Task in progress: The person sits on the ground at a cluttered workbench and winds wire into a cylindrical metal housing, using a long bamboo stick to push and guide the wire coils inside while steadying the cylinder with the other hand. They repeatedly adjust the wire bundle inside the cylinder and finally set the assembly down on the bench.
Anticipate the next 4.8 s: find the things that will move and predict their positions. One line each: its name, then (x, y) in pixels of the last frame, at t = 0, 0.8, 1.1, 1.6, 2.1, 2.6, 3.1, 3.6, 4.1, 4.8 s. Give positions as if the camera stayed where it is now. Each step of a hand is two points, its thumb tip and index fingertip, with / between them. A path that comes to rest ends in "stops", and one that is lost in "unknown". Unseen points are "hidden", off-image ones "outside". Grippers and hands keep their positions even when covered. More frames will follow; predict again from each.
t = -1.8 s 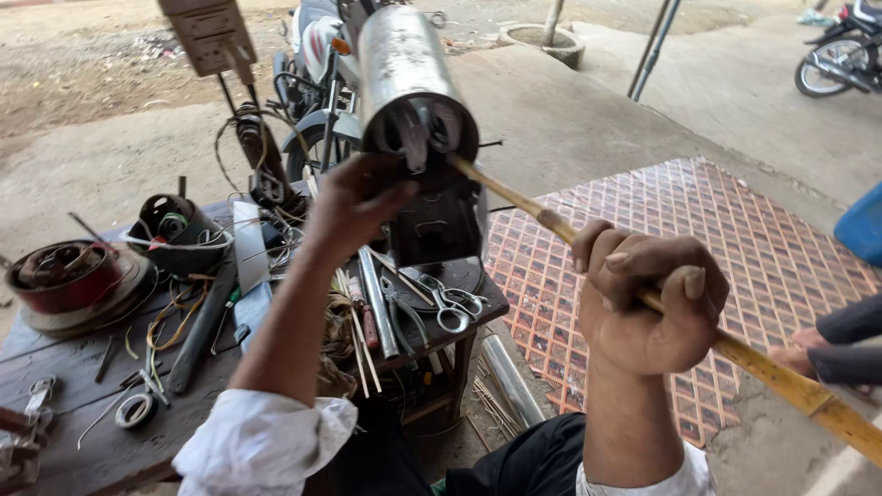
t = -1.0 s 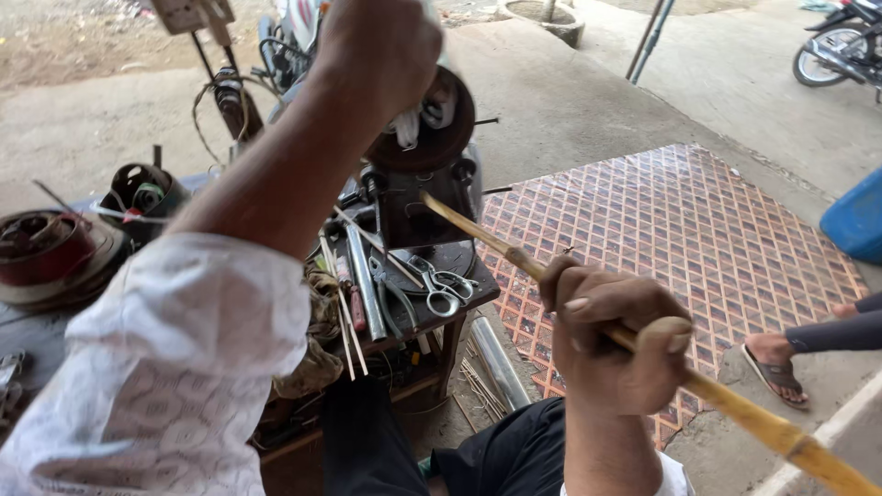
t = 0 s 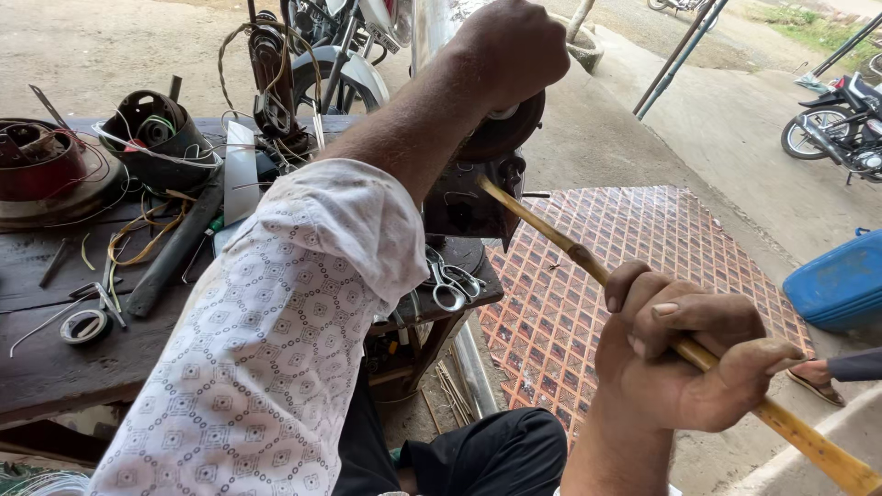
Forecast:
long bamboo stick: (737, 386) (763, 351) (689, 251) (661, 209) (614, 157) (594, 144) (589, 144) (598, 164) (607, 155) (684, 296)
left hand: (522, 72)/(527, 60) (450, 76)/(433, 32) (451, 134)/(432, 94) (441, 186)/(479, 124) (443, 186)/(482, 121) (440, 193)/(490, 107) (444, 205)/(493, 115) (465, 198)/(467, 170) (464, 187)/(447, 170) (465, 202)/(453, 165)
right hand: (793, 350)/(672, 317) (832, 397)/(740, 322) (700, 186)/(623, 174) (665, 134)/(596, 129) (592, 74)/(541, 87) (556, 73)/(562, 32) (547, 71)/(533, 30) (553, 70)/(523, 70) (576, 53)/(540, 54) (666, 196)/(626, 162)

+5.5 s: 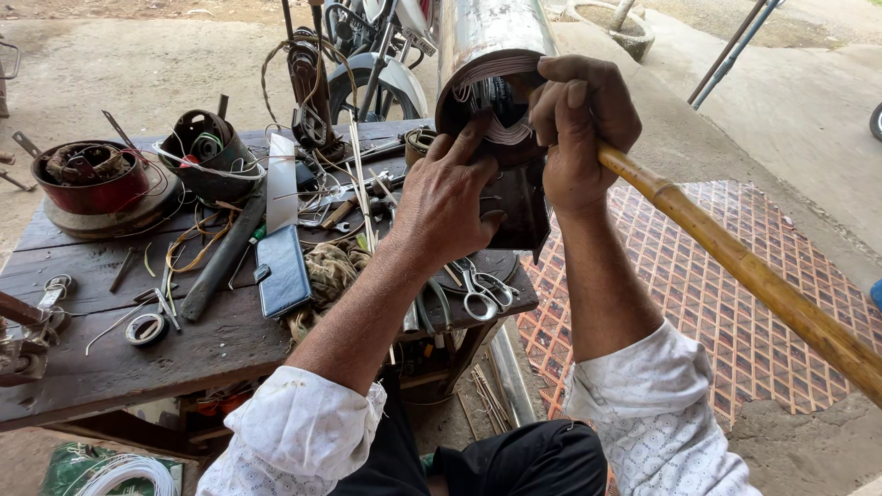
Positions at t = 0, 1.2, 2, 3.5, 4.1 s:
long bamboo stick: (623, 167) (624, 165) (683, 268) (646, 182) (723, 299)
left hand: (493, 225)/(488, 178) (494, 214)/(484, 175) (492, 208)/(475, 166) (492, 198)/(465, 186) (486, 205)/(469, 174)
right hand: (577, 86)/(548, 73) (589, 76)/(544, 87) (658, 173)/(583, 181) (621, 89)/(569, 111) (717, 199)/(638, 195)

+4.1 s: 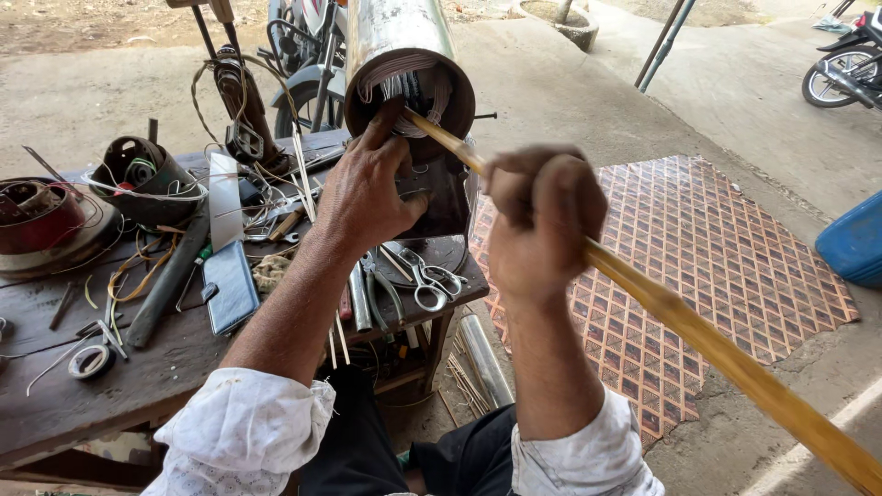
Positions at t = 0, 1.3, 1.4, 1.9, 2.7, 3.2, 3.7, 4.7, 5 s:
long bamboo stick: (599, 256) (529, 216) (544, 260) (614, 311) (557, 210) (561, 223) (560, 217) (520, 189) (544, 205)
left hand: (418, 200)/(397, 171) (420, 192)/(395, 169) (417, 192)/(394, 168) (410, 192)/(401, 144) (420, 173)/(395, 156) (399, 190)/(392, 137) (422, 195)/(388, 171) (424, 174)/(419, 129) (413, 140)/(425, 117)
right hand: (580, 166)/(519, 171) (503, 131)/(460, 149) (524, 177)/(475, 183) (619, 245)/(556, 241) (541, 134)/(494, 136) (544, 142)/(495, 151) (548, 141)/(495, 142) (506, 90)/(464, 104) (535, 124)/(485, 133)

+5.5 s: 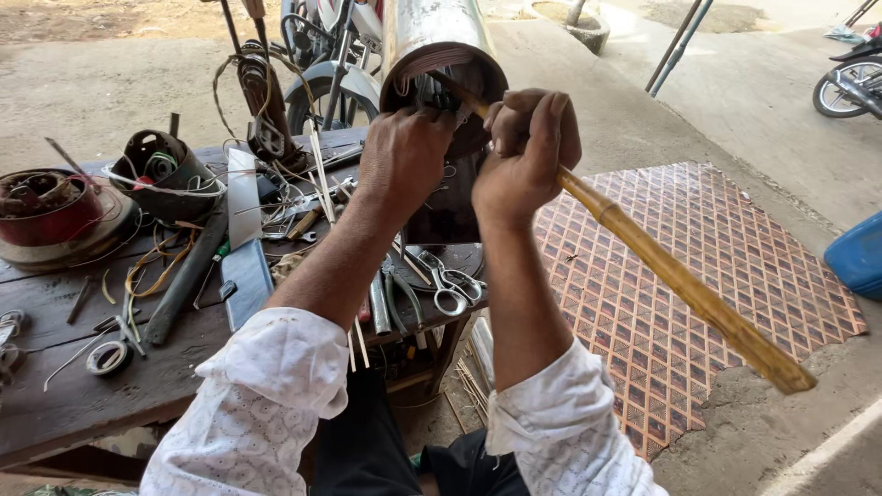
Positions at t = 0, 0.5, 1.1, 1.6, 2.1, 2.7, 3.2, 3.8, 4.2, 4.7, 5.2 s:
long bamboo stick: (582, 192) (533, 228) (538, 209) (540, 208) (542, 205) (532, 183) (584, 222) (588, 190) (591, 188) (621, 256) (578, 248)
left hand: (437, 134)/(444, 126) (440, 139)/(442, 126) (442, 139)/(447, 129) (446, 141)/(450, 127) (451, 145)/(451, 126) (448, 164)/(444, 129) (440, 157)/(434, 121) (446, 176)/(413, 100) (439, 178)/(406, 82) (415, 178)/(407, 104) (413, 176)/(410, 99)
right hand: (565, 99)/(516, 104) (519, 140)/(503, 123) (504, 133)/(508, 108) (505, 130)/(503, 103) (509, 128)/(504, 101) (478, 86)/(467, 70) (523, 122)/(504, 111) (538, 118)/(520, 102) (537, 111)/(529, 97) (581, 184)/(564, 164) (538, 173)/(524, 157)

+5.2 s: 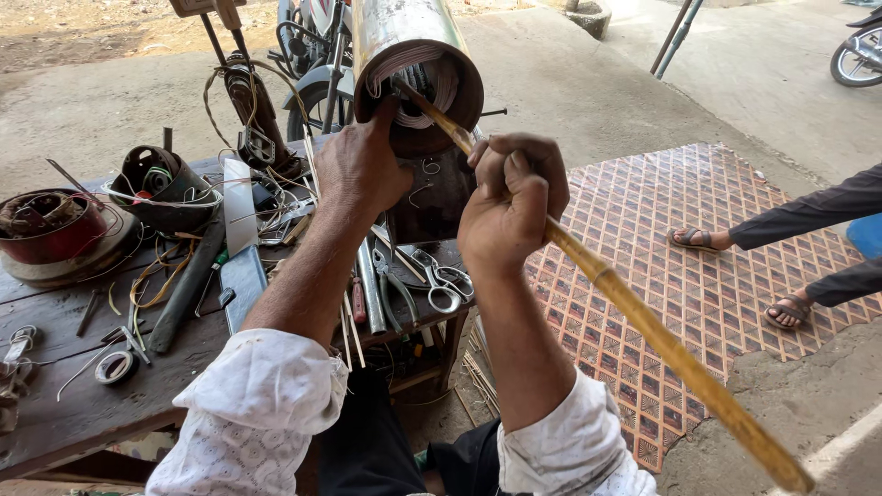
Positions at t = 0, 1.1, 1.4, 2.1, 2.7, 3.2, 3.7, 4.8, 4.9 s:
long bamboo stick: (561, 237) (559, 235) (520, 159) (569, 204) (568, 187) (595, 242) (547, 252) (560, 223) (565, 208)
right hand: (516, 162)/(499, 147) (508, 166)/(484, 156) (464, 86)/(444, 76) (516, 125)/(491, 117) (524, 103)/(504, 99) (561, 164)/(534, 154) (514, 174)/(491, 170) (516, 131)/(484, 139) (520, 125)/(487, 129)

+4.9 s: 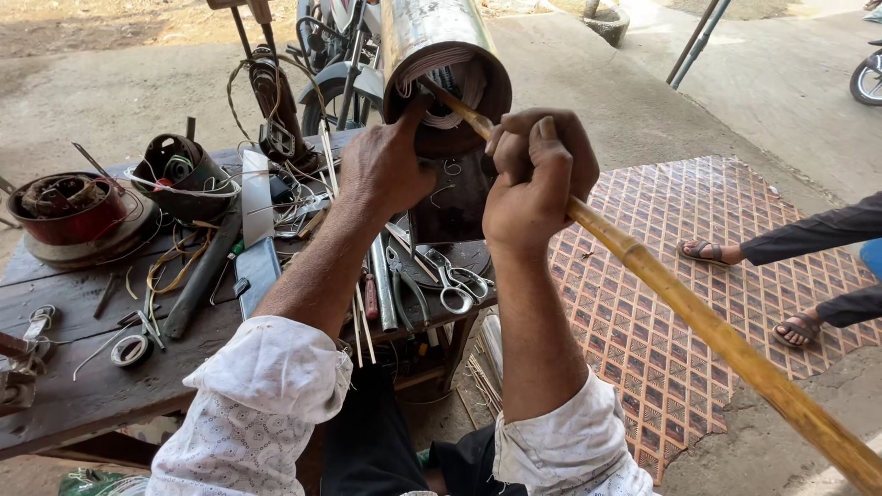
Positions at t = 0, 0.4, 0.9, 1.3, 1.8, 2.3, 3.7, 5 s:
long bamboo stick: (587, 218) (519, 151) (583, 246) (596, 233) (567, 169) (609, 248) (628, 189) outside
cylindrical metal motor housing with windings: (440, 55) (440, 55) (440, 55) (440, 55) (440, 55) (440, 55) (440, 39) (526, 98)
left hand: (427, 173)/(420, 92) (433, 178)/(419, 103) (432, 169)/(417, 105) (429, 170)/(420, 99) (430, 169)/(423, 94) (427, 166)/(417, 100) (429, 162)/(417, 94) (427, 168)/(422, 121)
right hand: (546, 133)/(514, 136) (478, 60)/(458, 70) (556, 169)/(519, 165) (569, 145)/(531, 160) (527, 74)/(499, 84) (580, 162)/(546, 159) (595, 95)/(543, 108) (754, 461)/(694, 432)

